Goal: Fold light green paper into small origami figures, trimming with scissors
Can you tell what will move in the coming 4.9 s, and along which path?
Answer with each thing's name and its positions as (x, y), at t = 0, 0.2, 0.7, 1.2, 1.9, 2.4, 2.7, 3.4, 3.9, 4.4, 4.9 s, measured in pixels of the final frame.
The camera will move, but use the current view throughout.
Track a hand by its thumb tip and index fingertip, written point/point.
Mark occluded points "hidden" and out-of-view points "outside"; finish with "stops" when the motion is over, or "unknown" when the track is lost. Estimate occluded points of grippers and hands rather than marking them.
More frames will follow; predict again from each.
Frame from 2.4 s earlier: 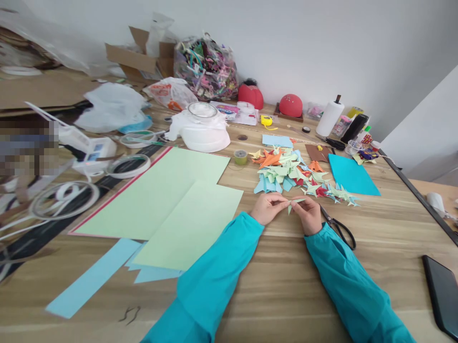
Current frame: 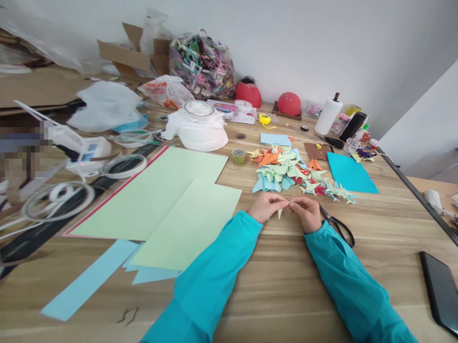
small light green origami figure: (283, 208) (282, 209) (282, 209) (289, 199) hidden hidden hidden (286, 200) hidden hidden hidden
right hand: (290, 204)/(290, 203) (291, 203)/(289, 203) (292, 201)/(288, 203) (289, 204)/(289, 193) (290, 203)/(285, 200) (290, 203)/(285, 202) (289, 202)/(286, 202) (291, 202)/(288, 202) (291, 203)/(287, 205) stops

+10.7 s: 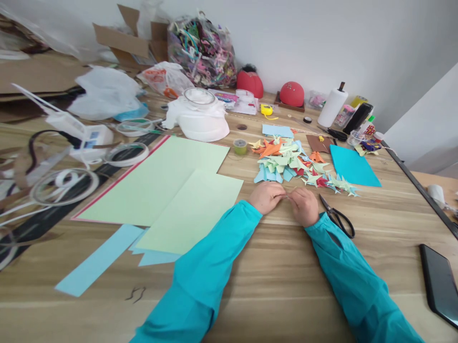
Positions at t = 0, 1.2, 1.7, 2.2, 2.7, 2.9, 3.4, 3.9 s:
small light green origami figure: (285, 195) (289, 192) (288, 193) (289, 189) (286, 188) (286, 188) (283, 184) (281, 185)
left hand: (286, 196)/(287, 199) (289, 190)/(287, 178) (286, 181)/(287, 181) (291, 191)/(290, 189) (288, 190)/(284, 186) (288, 190)/(283, 186) (288, 188)/(284, 178) (292, 190)/(284, 186)
right hand: (289, 196)/(287, 200) (287, 196)/(288, 197) (289, 193)/(290, 202) (290, 192)/(290, 194) (292, 192)/(296, 184) (291, 192)/(296, 187) (290, 193)/(292, 192) (291, 194)/(287, 194)

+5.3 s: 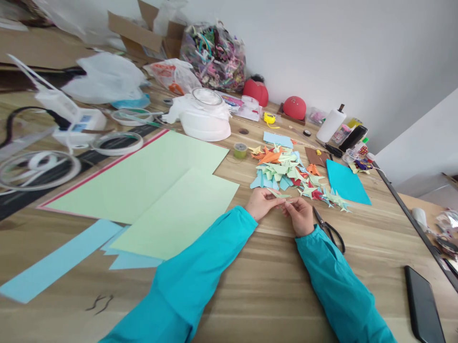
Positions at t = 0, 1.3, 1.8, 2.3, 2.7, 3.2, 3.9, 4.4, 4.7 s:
left hand: (288, 202)/(283, 198) (283, 187)/(281, 192) (287, 200)/(280, 189) (286, 198)/(279, 193) (287, 201)/(280, 198) (283, 194)/(273, 193) (279, 191)/(281, 189) (286, 205)/(285, 198) (287, 204)/(284, 198)

